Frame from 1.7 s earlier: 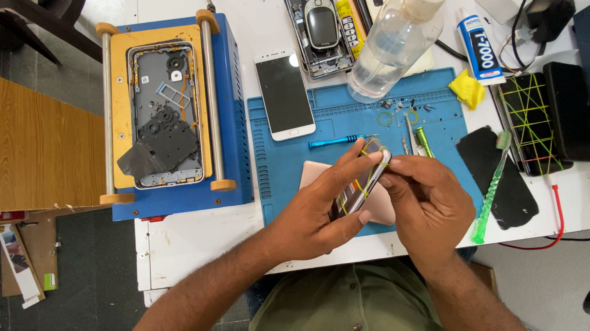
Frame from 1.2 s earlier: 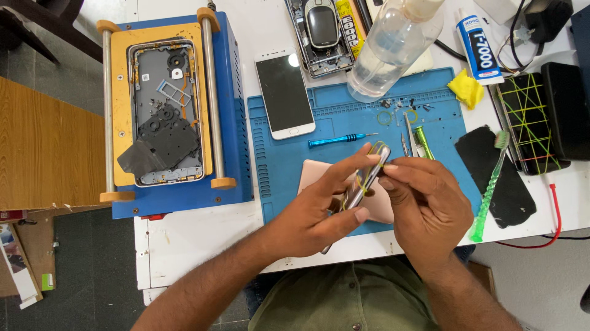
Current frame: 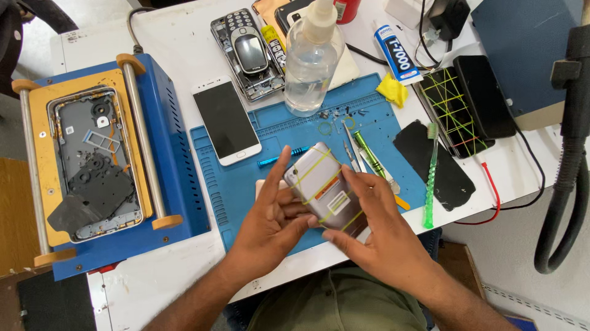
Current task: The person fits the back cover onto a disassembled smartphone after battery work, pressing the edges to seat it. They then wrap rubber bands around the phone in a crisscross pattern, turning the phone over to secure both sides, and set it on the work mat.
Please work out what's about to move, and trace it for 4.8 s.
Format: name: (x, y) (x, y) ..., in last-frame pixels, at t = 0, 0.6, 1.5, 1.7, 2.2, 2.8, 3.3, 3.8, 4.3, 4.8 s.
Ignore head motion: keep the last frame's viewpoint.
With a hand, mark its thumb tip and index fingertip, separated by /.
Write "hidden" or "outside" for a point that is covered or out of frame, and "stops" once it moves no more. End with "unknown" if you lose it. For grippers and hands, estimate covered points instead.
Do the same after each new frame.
silver phone wrapped in rubber bands: (329, 191) (458, 91) (448, 102) stops
rose gold smartphone: (293, 197) (293, 197) (293, 197) (293, 197) (316, 208) (296, 171) (288, 179) (294, 190) (295, 195) (282, 188)
bunch of rubber bands: hidden hidden hidden hidden hidden hidden hidden hidden (402, 248) (330, 170)
left hand: (312, 218)/(285, 149) (328, 237)/(363, 227) (329, 269)/(326, 190) (308, 250)/(309, 183) (306, 236)/(308, 184) (284, 187)/(299, 149) (276, 181)/(296, 148) (274, 185)/(296, 159) (274, 192)/(299, 160) (283, 188)/(296, 152)
right hand: (330, 237)/(346, 168) (444, 114)/(475, 84) (331, 234)/(333, 230) (368, 328)/(381, 319) (398, 159)/(402, 142) (383, 130)/(387, 116) (387, 132)/(389, 120) (414, 183)/(415, 174) (415, 247)/(405, 239) (354, 184)/(328, 171)

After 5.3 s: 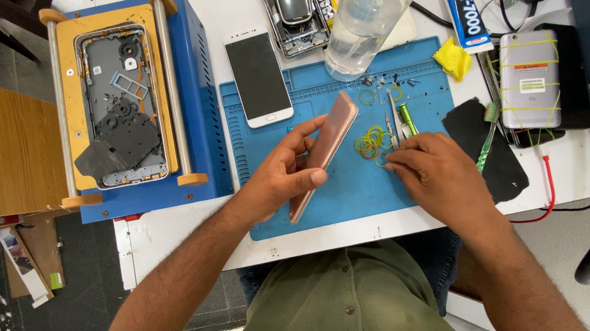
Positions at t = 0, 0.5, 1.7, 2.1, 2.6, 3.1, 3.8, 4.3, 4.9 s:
rose gold smartphone: (324, 154) (323, 162) (311, 165) (280, 144) (278, 143) (291, 153) (310, 180) (321, 180) (324, 187)
yellow rubber band: (383, 160) (389, 160) (333, 112) (286, 148) (282, 144) (297, 152) (314, 183) (325, 183) (327, 190)
yellow rubber band: hidden hidden hidden hidden hidden (387, 140) (404, 143) (377, 145) (376, 144)
left hand: (319, 172)/(321, 125) (323, 169)/(324, 138) (314, 163)/(319, 123) (278, 137)/(270, 94) (257, 126)/(264, 92) (286, 138)/(300, 102) (311, 151)/(326, 127) (316, 172)/(345, 153) (318, 185)/(346, 164)
right hand: (392, 169)/(391, 159) (396, 160)/(397, 154) (341, 116)/(348, 117) (316, 230)/(317, 224) (307, 258)/(291, 223) (399, 153)/(396, 142) (422, 140)/(425, 136) (385, 148)/(381, 148) (388, 149)/(382, 150)

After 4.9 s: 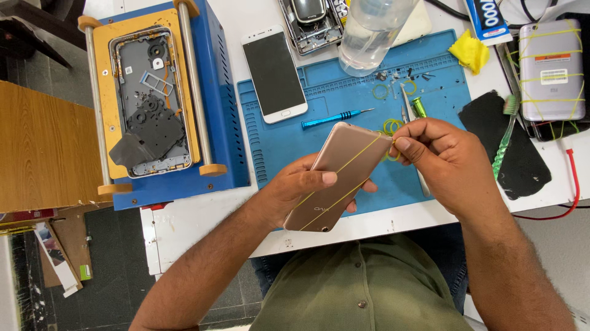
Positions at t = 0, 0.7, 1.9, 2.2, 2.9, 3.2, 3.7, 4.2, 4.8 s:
rose gold smartphone: (336, 177) (335, 179) (342, 180) (322, 156) (300, 147) (308, 155) (321, 161) (343, 167) (334, 145)
yellow rubber band: (339, 181) (338, 182) (327, 165) (324, 161) (303, 152) (310, 158) (324, 165) hidden hidden
yellow rubber band: (390, 136) (384, 139) (362, 141) (326, 133) (303, 152) (309, 158) (320, 167) hidden hidden
left hand: (330, 175)/(359, 157) (328, 174)/(358, 158) (346, 167)/(365, 135) (300, 129)/(316, 93) (255, 121)/(274, 80) (255, 130)/(301, 88) (283, 139)/(314, 120) (324, 176)/(341, 155) (297, 134)/(352, 127)
right hand: (402, 141)/(395, 142) (388, 156)/(382, 145) (385, 141)/(376, 133) (362, 171)/(348, 164) (347, 230)/(339, 214) (356, 228)/(346, 200) (353, 239)/(350, 215) (383, 194)/(378, 178) (414, 139)/(411, 118)

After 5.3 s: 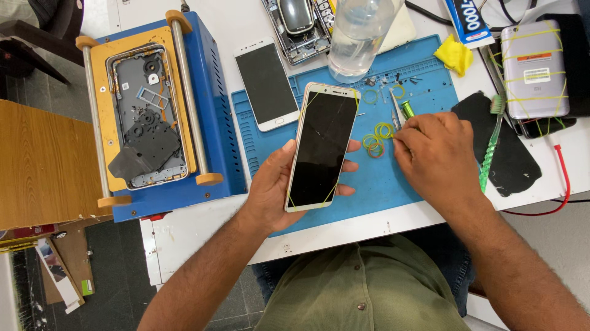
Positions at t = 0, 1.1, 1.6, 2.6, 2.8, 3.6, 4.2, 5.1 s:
rose gold smartphone: (323, 148) (346, 179) (314, 153) (313, 149) (325, 151) (300, 153) (313, 162) (331, 189)
yellow rubber band: (394, 135) (350, 135) (315, 127) (313, 153) (325, 154) (301, 157) (313, 164) (328, 191)
yellow rubber band: hidden hidden hidden hidden hidden (385, 132) (385, 130) (368, 142)
left hand: (290, 138)/(337, 127) (341, 180)/(339, 121) (289, 138)/(297, 95) (283, 151)/(282, 102) (291, 155)/(307, 118) (293, 144)/(313, 109) (288, 130)/(332, 129) (327, 181)/(352, 145)
right hand: (398, 144)/(401, 140) (366, 131)/(361, 125) (354, 165)/(341, 159) (355, 219)/(347, 194) (378, 195)/(366, 179) (409, 140)/(405, 129) (390, 140)/(392, 133) (383, 144)/(373, 134)

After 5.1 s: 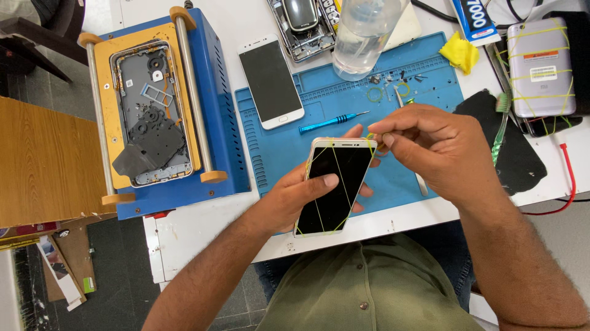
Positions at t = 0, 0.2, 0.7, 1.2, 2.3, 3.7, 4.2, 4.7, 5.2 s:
rose gold smartphone: (335, 186) (333, 186) (331, 179) (328, 177) (273, 144) (326, 175) (327, 175) (340, 175) (353, 163)
yellow rubber band: (332, 188) (331, 188) (330, 180) (326, 177) (273, 148) hidden hidden hidden hidden
yellow rubber band: (372, 139) (370, 134) (365, 132) (355, 127) (281, 151) (327, 177) hidden hidden hidden
left hand: (331, 177)/(356, 142) (335, 181)/(359, 142) (337, 187)/(350, 139) (340, 180)/(347, 130) (262, 138)/(259, 93) (293, 131)/(352, 126) (312, 151)/(325, 107) (334, 165)/(329, 109) (329, 154)/(318, 104)
right hand: (388, 140)/(377, 130) (380, 138)/(374, 125) (373, 138)/(373, 115) (363, 131)/(369, 107) (329, 266)/(319, 246) (358, 200)/(373, 153) (332, 245)/(343, 184) (338, 250)/(347, 188) (368, 223)/(370, 178)

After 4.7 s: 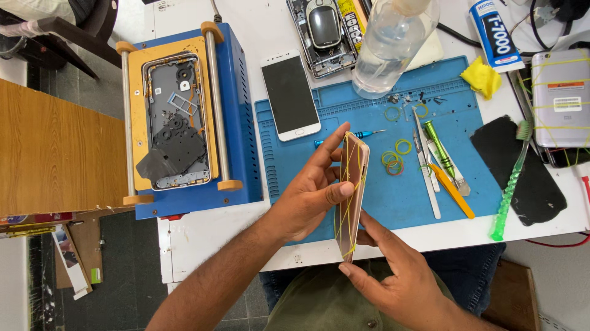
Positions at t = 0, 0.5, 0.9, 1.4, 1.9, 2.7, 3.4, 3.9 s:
rose gold smartphone: (353, 195) (367, 183) (371, 196) (366, 207) (383, 179) (322, 163) (351, 186) (349, 184)
left hand: (349, 187)/(346, 128) (344, 174)/(336, 122) (353, 197)/(343, 131) (342, 201)/(347, 132) (372, 232)/(359, 151) (327, 171)/(343, 141) (346, 187)/(366, 175) (345, 185)/(363, 172)
right hand: (346, 270)/(359, 208) (379, 246)/(383, 199) (400, 234)/(379, 199) (397, 239)/(370, 209) (415, 151)/(395, 136) (399, 179)/(406, 169) (395, 177)/(394, 175) (409, 170)/(407, 171)

